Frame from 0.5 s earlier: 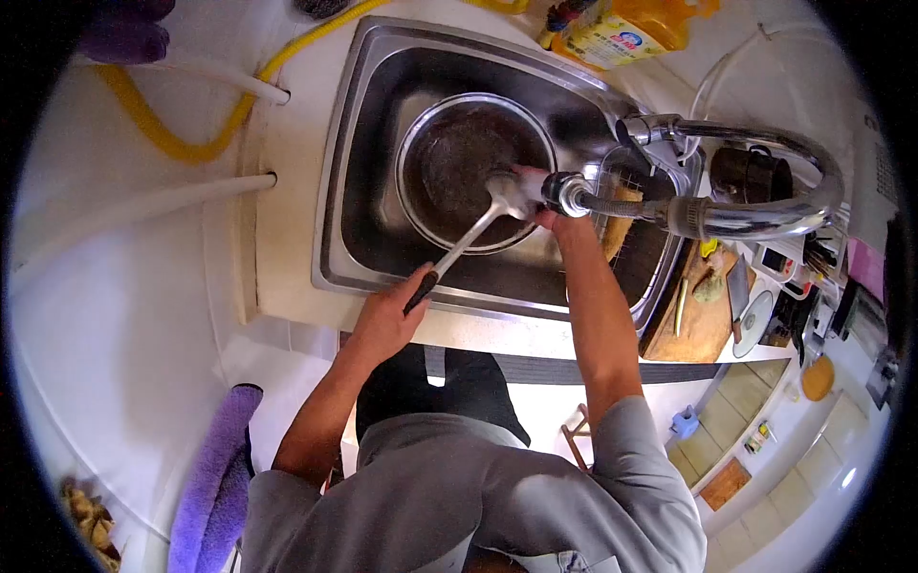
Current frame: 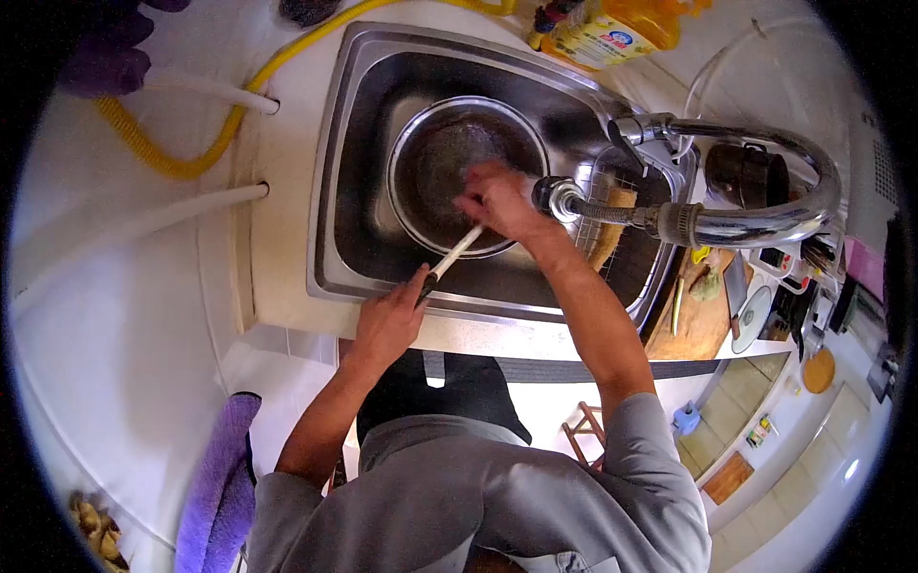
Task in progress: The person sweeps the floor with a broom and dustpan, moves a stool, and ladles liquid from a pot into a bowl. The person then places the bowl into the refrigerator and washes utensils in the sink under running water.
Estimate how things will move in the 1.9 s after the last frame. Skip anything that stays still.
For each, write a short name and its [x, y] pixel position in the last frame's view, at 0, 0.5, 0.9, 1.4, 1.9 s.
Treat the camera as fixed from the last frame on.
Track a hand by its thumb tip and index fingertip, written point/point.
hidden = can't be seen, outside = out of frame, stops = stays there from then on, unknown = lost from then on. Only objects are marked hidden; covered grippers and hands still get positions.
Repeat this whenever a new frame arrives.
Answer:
metal ladle with black handle: [462, 245] [459, 228] [454, 228] [495, 219] [471, 226]
dark scouring pad: hidden [514, 150] [491, 164] [535, 154] [485, 204]
left hand: [424, 305]/[425, 266] [428, 290]/[445, 273] [422, 274]/[445, 258] [461, 252]/[479, 242] [446, 261]/[462, 251]
right hand: [468, 199]/[476, 193] [509, 164]/[527, 136] [493, 180]/[505, 150] [526, 189]/[538, 161] [495, 207]/[486, 184]

